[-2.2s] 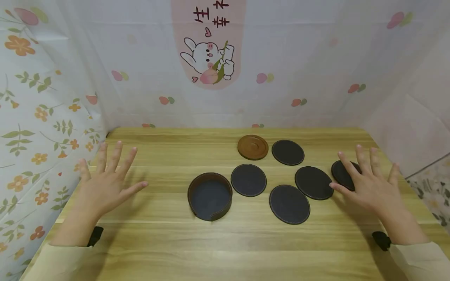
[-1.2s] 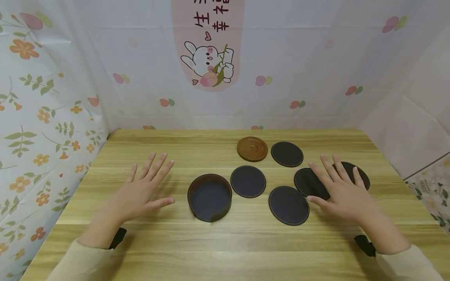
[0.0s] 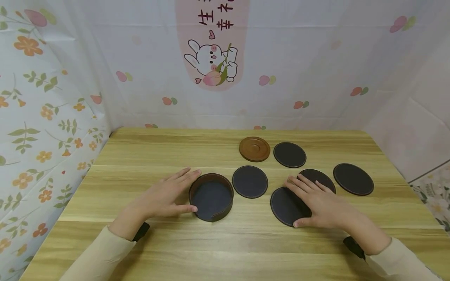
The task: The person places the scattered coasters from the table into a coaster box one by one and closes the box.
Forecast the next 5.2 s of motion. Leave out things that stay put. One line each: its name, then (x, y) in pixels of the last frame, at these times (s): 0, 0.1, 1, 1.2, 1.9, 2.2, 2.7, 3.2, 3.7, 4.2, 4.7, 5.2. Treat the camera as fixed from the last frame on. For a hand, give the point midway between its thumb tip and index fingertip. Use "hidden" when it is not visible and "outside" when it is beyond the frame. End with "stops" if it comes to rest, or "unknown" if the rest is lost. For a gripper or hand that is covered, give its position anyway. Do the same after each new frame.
round black coaster: (290, 206) (290, 206) (289, 206) (288, 205) (287, 205) (284, 204) (274, 201) (258, 197) (240, 192) (222, 192) (210, 192) (209, 194)
right hand: (291, 204) (290, 206) (288, 211) (288, 210) (286, 209) (283, 207) (273, 204) (257, 201) (239, 196) (221, 196) (210, 198) (208, 200)

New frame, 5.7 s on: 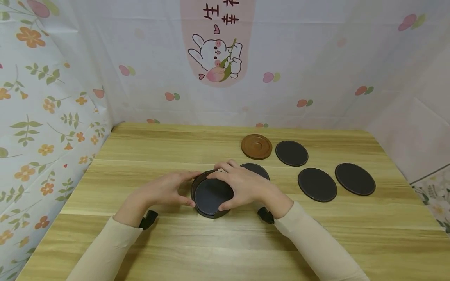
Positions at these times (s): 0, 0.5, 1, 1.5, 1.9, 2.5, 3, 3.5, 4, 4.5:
round black coaster: (255, 173) (255, 173) (250, 179) (251, 179) (250, 179) (253, 180) (256, 183) (251, 182) (240, 182) (224, 184)
right hand: (215, 194) (231, 186) (246, 183) (249, 184) (249, 184) (252, 184) (255, 186) (251, 185) (241, 186) (225, 188)

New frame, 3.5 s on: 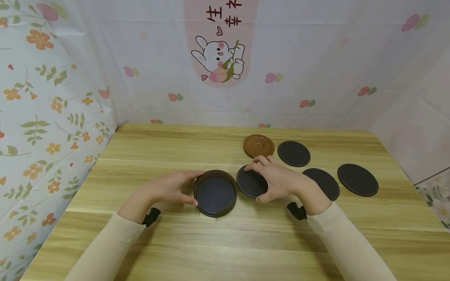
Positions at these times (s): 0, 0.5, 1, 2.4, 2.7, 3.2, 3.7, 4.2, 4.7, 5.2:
round black coaster: (253, 181) (242, 181) (226, 183) (213, 192) stops
right hand: (253, 185) (243, 185) (227, 188) (212, 197) (217, 195) (251, 186) (278, 179) (295, 177) (306, 180) (309, 185)

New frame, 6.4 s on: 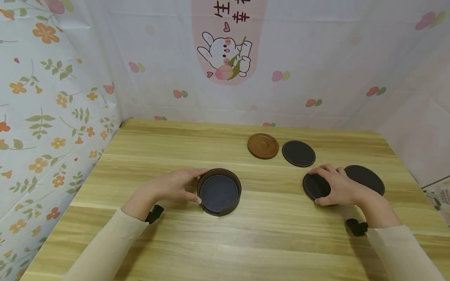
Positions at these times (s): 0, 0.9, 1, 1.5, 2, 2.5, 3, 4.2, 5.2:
round black coaster: (320, 186) (305, 183) (303, 183) (283, 179) (260, 179) (242, 182) (225, 186) (214, 190) (219, 191)
right hand: (314, 189) (300, 186) (298, 185) (279, 182) (256, 183) (239, 186) (222, 189) (210, 196) (249, 178)

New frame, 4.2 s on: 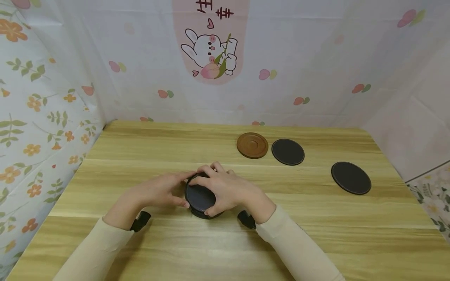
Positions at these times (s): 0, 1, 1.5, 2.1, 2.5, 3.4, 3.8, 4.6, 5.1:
right hand: (198, 200) (238, 180) (281, 172) (312, 171) (332, 168) (346, 178) (345, 178) (347, 181) (344, 179)

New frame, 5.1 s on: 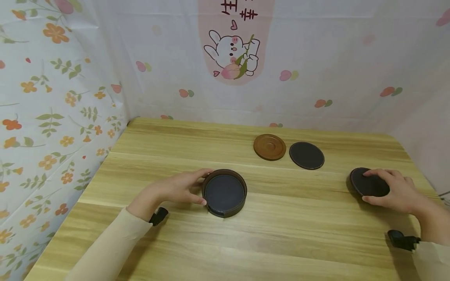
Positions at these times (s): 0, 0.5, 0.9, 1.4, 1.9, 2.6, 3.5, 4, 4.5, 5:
round black coaster: (370, 184) (357, 181) (340, 180) (312, 176) (287, 174) (262, 176) (230, 185) (221, 189) (223, 192) (225, 192)
right hand: (367, 186) (354, 185) (337, 184) (310, 181) (286, 180) (261, 183) (230, 193) (222, 197) (224, 195) (250, 180)

